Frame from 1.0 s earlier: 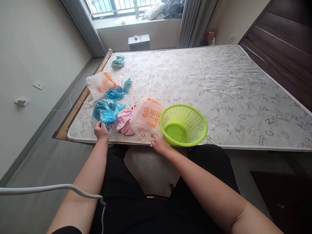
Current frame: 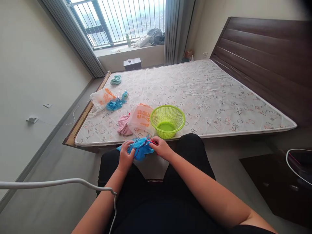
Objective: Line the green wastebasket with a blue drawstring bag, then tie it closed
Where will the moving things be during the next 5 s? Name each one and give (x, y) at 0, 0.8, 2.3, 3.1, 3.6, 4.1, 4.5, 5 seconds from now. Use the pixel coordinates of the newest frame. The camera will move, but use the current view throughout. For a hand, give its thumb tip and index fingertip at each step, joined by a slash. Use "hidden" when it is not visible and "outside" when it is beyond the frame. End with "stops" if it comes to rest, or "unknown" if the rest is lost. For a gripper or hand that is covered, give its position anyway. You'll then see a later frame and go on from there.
blue drawstring bag: (140, 148) (149, 159) (147, 159) (144, 159) (146, 157) (146, 157) (145, 157) (148, 158)
left hand: (135, 147)/(134, 143) (145, 147)/(147, 145) (145, 149)/(144, 149) (146, 149)/(146, 146) (145, 147)/(144, 147) (143, 145)/(142, 147) (145, 148)/(142, 144) (146, 149)/(146, 147)

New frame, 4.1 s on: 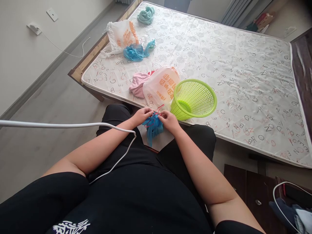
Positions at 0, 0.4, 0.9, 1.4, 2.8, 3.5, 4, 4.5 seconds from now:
blue drawstring bag: (154, 127) (153, 126) (155, 128) (154, 124) (151, 127) (155, 123) (161, 127) (159, 125)
left hand: (155, 113)/(152, 115) (156, 118)/(154, 112) (156, 119)/(156, 117) (149, 110)/(149, 109) (156, 116)/(153, 118) (149, 119)/(153, 110) (154, 120)/(150, 123) (161, 118)/(159, 121)
right hand: (159, 116)/(160, 117) (157, 116)/(157, 116) (162, 113)/(162, 114) (164, 117)/(164, 116) (170, 107)/(167, 110) (164, 110)/(163, 111) (170, 112)/(167, 111) (154, 132)/(151, 139)

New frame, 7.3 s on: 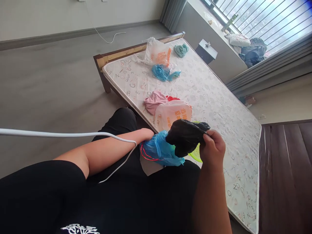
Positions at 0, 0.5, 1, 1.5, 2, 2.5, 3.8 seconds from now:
blue drawstring bag: (161, 150) (157, 151) (153, 143) (159, 133) (160, 132) (161, 134) (154, 135)
black plastic bag: (186, 136) (170, 108) (160, 91) stops
left hand: (148, 143)/(150, 142) (147, 143)/(151, 141) (161, 134)/(164, 134) (164, 121)/(163, 120) (158, 121)/(155, 114) (166, 146)/(165, 145) (161, 146)/(166, 139)

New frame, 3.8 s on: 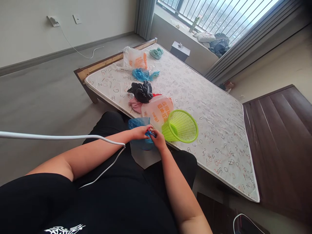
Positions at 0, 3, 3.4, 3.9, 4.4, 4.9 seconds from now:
blue drawstring bag: (141, 129) (143, 123) (158, 121) (210, 121) (195, 124) (191, 127)
left hand: (149, 138)/(153, 131) (126, 104)/(126, 105) (135, 102)/(142, 107) (180, 121)/(183, 122) (183, 118)/(187, 117) (172, 106)/(172, 106)

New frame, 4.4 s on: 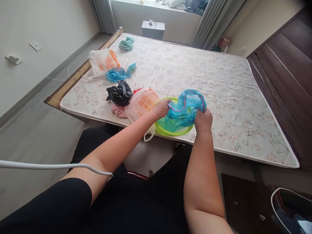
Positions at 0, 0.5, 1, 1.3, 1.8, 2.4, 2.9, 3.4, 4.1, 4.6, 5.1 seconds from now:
blue drawstring bag: (184, 110) (179, 116) (172, 122) (172, 121) (171, 127) (169, 130) (170, 130) (171, 130) (170, 128) stops
green mesh wastebasket: (173, 121) (173, 121) (173, 121) (173, 121) (173, 121) (169, 134) (171, 133) (173, 133) (171, 130) stops
left hand: (167, 109)/(173, 106) (147, 101)/(150, 101) (149, 120)/(148, 119) (152, 115)/(152, 109) (154, 107)/(153, 106) (157, 108)/(157, 109) (161, 107)/(160, 109) (163, 106)/(162, 109) (160, 110)/(159, 110) unknown
right hand: (198, 108)/(196, 110) (207, 116)/(205, 114) (198, 123)/(199, 122) (194, 122)/(196, 118) (195, 119)/(194, 118) (194, 115)/(194, 117) (191, 114)/(191, 118) (188, 116)/(190, 119) (186, 120)/(190, 118) (184, 119)/(187, 118) unknown

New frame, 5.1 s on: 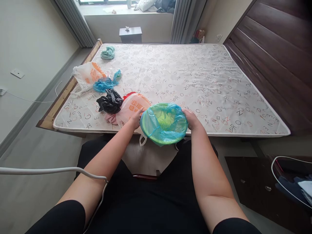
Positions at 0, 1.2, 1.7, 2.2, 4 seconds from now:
green mesh wastebasket: (163, 125) (134, 130) (127, 129) (123, 131) (126, 127)
left hand: (143, 108)/(145, 112) (148, 128)/(146, 128) (147, 126)/(145, 126) stops

